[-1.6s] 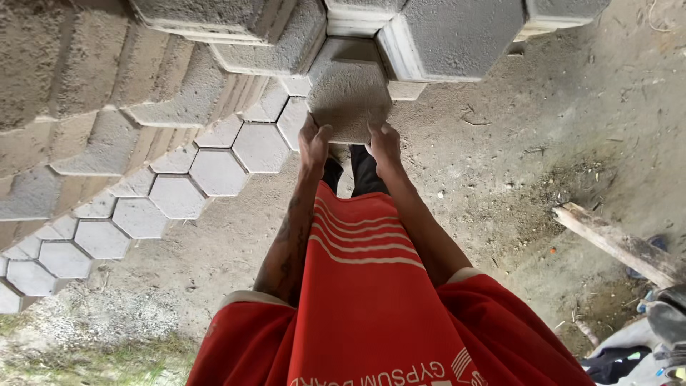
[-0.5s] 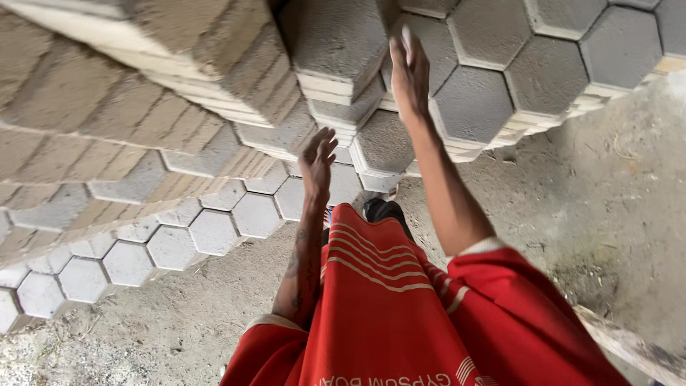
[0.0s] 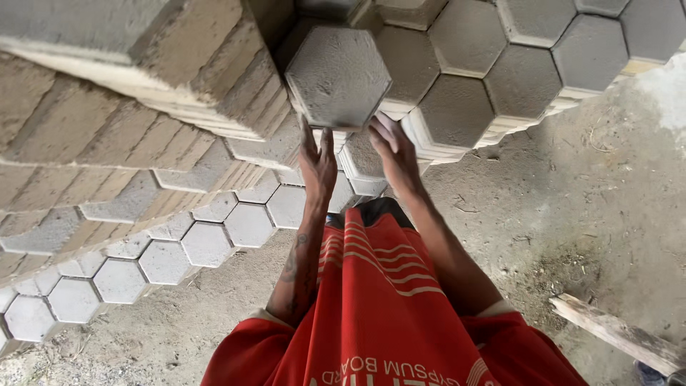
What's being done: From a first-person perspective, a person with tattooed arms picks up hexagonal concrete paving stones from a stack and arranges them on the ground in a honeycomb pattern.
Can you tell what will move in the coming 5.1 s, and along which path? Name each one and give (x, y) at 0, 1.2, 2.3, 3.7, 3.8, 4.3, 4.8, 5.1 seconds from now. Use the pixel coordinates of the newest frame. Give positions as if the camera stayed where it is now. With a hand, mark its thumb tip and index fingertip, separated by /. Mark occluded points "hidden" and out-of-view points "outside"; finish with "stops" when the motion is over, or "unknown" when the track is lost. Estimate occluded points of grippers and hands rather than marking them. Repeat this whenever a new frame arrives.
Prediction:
gray hexagonal concrete paver: (338, 77) (362, 94) (394, 153) (384, 142) (384, 142) (384, 142) (384, 142) hidden
gray hexagonal concrete paver: hidden hidden (323, 71) (323, 71) (319, 61) (337, 87) (347, 106) (392, 135)
left hand: (326, 129)/(303, 114) (329, 111)/(304, 100) (375, 162)/(349, 150) (324, 128)/(317, 122) (323, 121)/(313, 114) (321, 135)/(311, 124) (335, 136)/(306, 121) (359, 157)/(343, 135)
right hand: (375, 133)/(383, 110) (389, 73)/(399, 78) (411, 160)/(424, 157) (351, 53)/(360, 46) (344, 54)/(360, 57) (371, 68)/(385, 45) (368, 84)/(383, 71) (414, 138)/(426, 123)

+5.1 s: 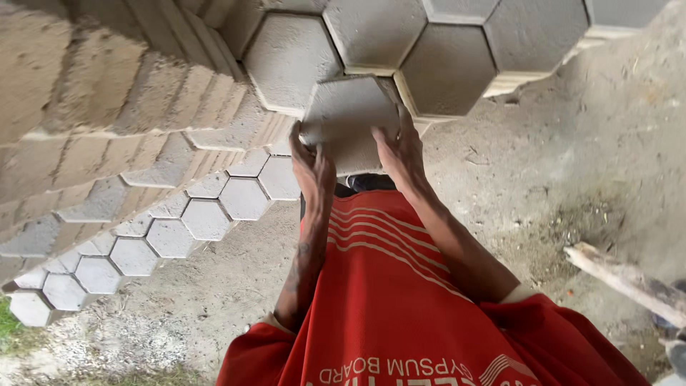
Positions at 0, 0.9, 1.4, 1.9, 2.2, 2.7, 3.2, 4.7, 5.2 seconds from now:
gray hexagonal concrete paver: (352, 123) (370, 110) (366, 112) (358, 123) stops
gray hexagonal concrete paver: outside outside outside outside outside outside outside (36, 184) (291, 225)
left hand: (316, 151)/(298, 124) (339, 135)/(344, 139) (337, 134)/(337, 131) (277, 154)/(280, 137) (44, 235)/(37, 195) outside outside (41, 282)/outside (260, 242)/(250, 216)
right hand: (374, 129)/(393, 103) (407, 131)/(397, 138) (406, 131)/(398, 135) (381, 145)/(399, 126) (254, 126)/(254, 88) outside outside (123, 226)/(111, 150) (303, 237)/(328, 217)

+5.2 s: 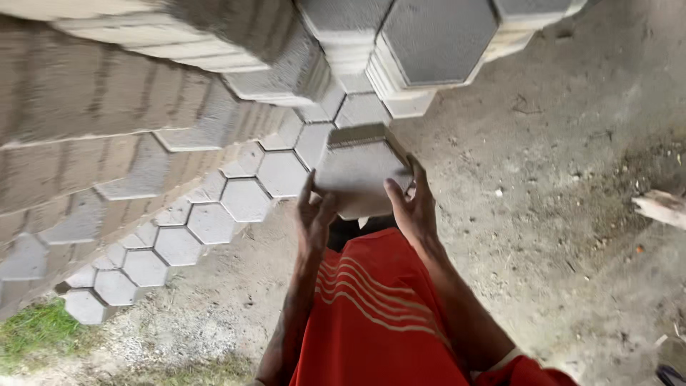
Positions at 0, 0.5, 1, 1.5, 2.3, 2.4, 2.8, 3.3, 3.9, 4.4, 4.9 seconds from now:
gray hexagonal concrete paver: (362, 174) (362, 180) (350, 124) (348, 106) (346, 97) stops
gray hexagonal concrete paver: hidden hidden hidden hidden outside outside outside outside outside outside (151, 0)
left hand: (329, 196)/(311, 171) (343, 180)/(333, 169) (333, 132)/(324, 117) (329, 126)/(332, 120) (302, 129)/(296, 118) (284, 121)/(280, 104) (73, 129)/(38, 71) (18, 103)/outside (62, 103)/outside (57, 109)/outside (115, 144)/outside
right hand: (383, 183)/(406, 159) (374, 172)/(390, 167) (360, 118)/(373, 112) (367, 109)/(366, 114) (358, 122)/(360, 117) (344, 115)/(346, 107) outside (117, 61)/(193, 13) outside outside outside

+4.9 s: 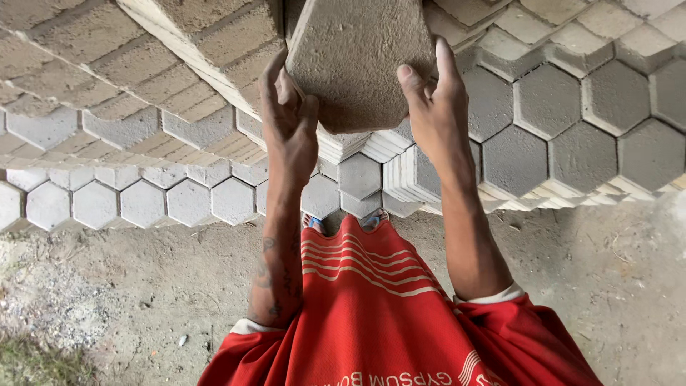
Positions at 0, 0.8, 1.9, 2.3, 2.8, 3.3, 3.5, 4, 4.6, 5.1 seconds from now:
gray hexagonal concrete paver: (359, 64) (362, 196) (357, 192) (365, 178) stops
gray hexagonal concrete paver: hidden hidden hidden hidden hidden (339, 13) (339, 13) (340, 71) (343, 65) (349, 71)
left hand: (312, 104)/(286, 57) (338, 196)/(328, 167) (346, 188)/(341, 190) (356, 175)/(352, 176) (354, 188)/(347, 178) (335, 149)/(333, 140) (319, 124)/(308, 104) (306, 97)/(274, 66) (307, 94)/(285, 76) (313, 102)/(292, 81)
right hand: (405, 68)/(435, 38) (386, 206)/(404, 198) (380, 186)/(379, 196) (378, 181)/(383, 186) (375, 185)/(381, 192) (389, 134)/(395, 133) (394, 37)/(396, 41) (348, 138)/(364, 121) (380, 51)/(409, 23) (397, 74)/(410, 43)

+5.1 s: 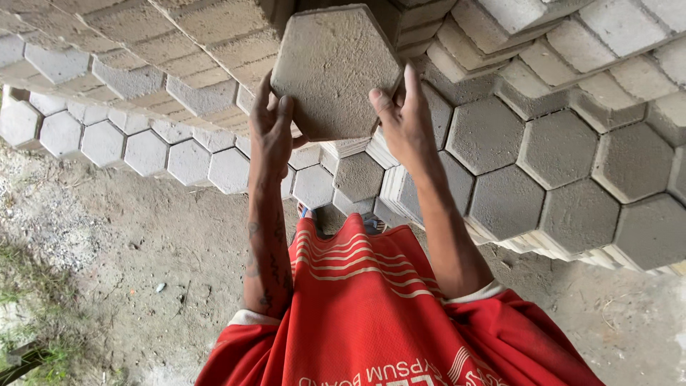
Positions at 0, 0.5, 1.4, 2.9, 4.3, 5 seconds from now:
gray hexagonal concrete paver: (338, 73) (344, 82) (336, 203) (348, 194) (367, 178) (367, 178)
gray hexagonal concrete paver: hidden hidden hidden hidden (332, 33) (337, 71)
left hand: (287, 98)/(275, 71) (289, 104)/(270, 75) (297, 189)/(304, 168) (329, 185)/(331, 184) (296, 141)/(309, 134) (298, 79)/(280, 58)
right hand: (376, 90)/(402, 60) (375, 108)/(412, 75) (343, 217)/(373, 216) (362, 195)/(365, 201) (366, 75)/(377, 78) (371, 110)/(396, 110)

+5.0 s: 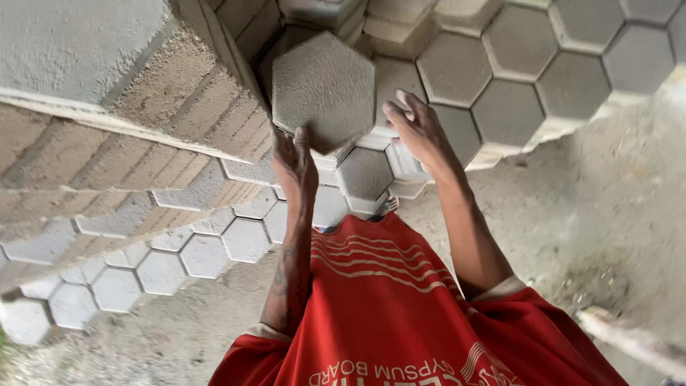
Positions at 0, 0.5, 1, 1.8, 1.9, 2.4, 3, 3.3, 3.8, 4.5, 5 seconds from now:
gray hexagonal concrete paver: (324, 91) (327, 95) (339, 118) (375, 209) (375, 203) (374, 182) (369, 172) stops
gray hexagonal concrete paver: hidden hidden hidden (312, 98) (312, 98) (312, 98) (312, 98) (312, 98) (312, 98) (318, 101) (326, 114)
left hand: (304, 117)/(269, 111) (303, 133)/(268, 110) (313, 159)/(280, 132) (357, 216)/(343, 197) (358, 208)/(343, 192) (357, 192)/(348, 189) (350, 179)/(351, 183) (351, 180)/(351, 184) (331, 171)/(333, 169) (308, 137)/(307, 147) (301, 141)/(292, 130)
right hand: (385, 105)/(397, 93) (367, 88)/(381, 67) (378, 124)/(395, 90) (395, 213)/(406, 209) (395, 205)/(405, 202) (396, 196)/(398, 194) (392, 190)/(388, 191) (395, 189)/(392, 191) (367, 98)/(383, 90) (363, 96)/(373, 83) (348, 100)/(366, 77)

